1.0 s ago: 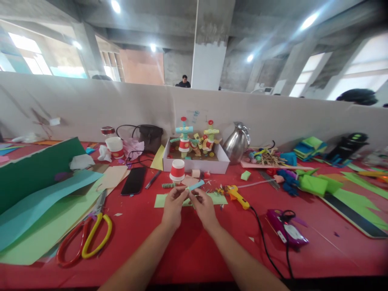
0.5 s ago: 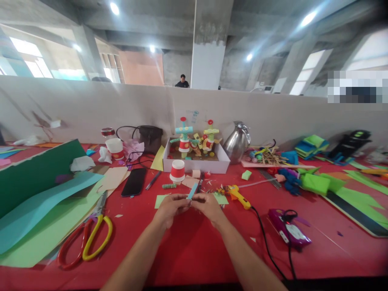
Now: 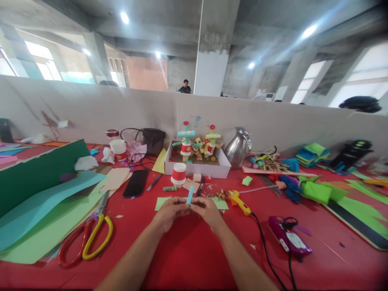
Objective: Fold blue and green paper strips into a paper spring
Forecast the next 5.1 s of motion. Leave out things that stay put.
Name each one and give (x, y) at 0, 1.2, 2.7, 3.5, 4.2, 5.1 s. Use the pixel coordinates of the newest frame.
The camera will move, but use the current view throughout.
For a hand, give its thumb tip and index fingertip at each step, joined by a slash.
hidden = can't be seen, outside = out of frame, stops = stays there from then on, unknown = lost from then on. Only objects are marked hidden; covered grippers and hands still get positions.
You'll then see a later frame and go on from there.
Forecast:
left hand: (191, 206)/(187, 204) (189, 207)/(187, 204) (187, 204)/(187, 203) (188, 204)/(189, 204) (192, 204)/(190, 193) (192, 204)/(191, 197)
right hand: (191, 207)/(189, 206) (188, 206)/(188, 206) (190, 207)/(189, 204) (192, 207)/(189, 204) (192, 206)/(192, 197) (193, 205)/(192, 198)

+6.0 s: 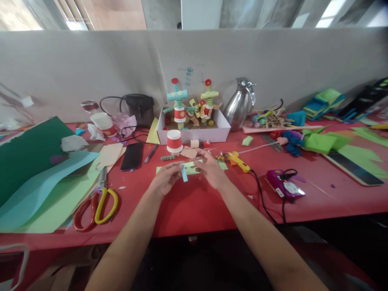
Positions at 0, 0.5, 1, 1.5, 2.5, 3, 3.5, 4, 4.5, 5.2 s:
right hand: (192, 164)/(192, 154) (188, 169)/(188, 167) (188, 169)/(187, 167) (187, 170)/(187, 169) (189, 171)/(184, 168) (188, 168)/(189, 157) (187, 168)/(187, 158) (188, 169)/(187, 163) (190, 172)/(187, 168) (188, 170)/(189, 166)

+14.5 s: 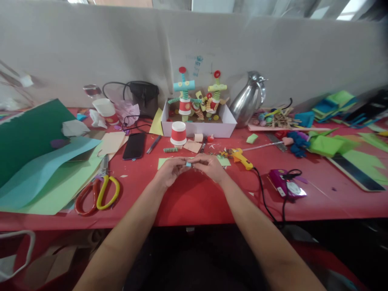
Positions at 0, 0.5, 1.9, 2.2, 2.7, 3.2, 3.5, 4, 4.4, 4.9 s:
right hand: (192, 165)/(188, 162) (194, 162)/(192, 155) (192, 161)/(192, 161) (192, 160)/(192, 164) (193, 164)/(185, 158) (195, 166)/(186, 157) (194, 161)/(191, 158) stops

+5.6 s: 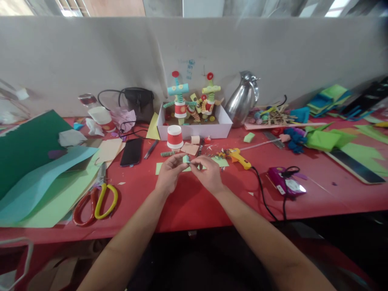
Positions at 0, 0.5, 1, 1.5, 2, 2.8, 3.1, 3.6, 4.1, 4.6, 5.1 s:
left hand: (188, 164)/(186, 155) (184, 162)/(182, 157) (189, 163)/(188, 160) (188, 162)/(186, 160) (185, 162)/(183, 160) (185, 163)/(184, 161) (184, 163)/(183, 163) (184, 165)/(183, 164) (186, 163)/(186, 160) (188, 164)/(189, 160) (188, 165)/(190, 159)
right hand: (192, 164)/(191, 166) (188, 169)/(187, 168) (191, 163)/(190, 162) (191, 167)/(185, 164) (190, 169)/(184, 161) (193, 164)/(186, 162) (191, 169)/(184, 165) (191, 169)/(184, 166) (189, 165)/(187, 166) (190, 163)/(190, 165) (189, 165)/(189, 163)

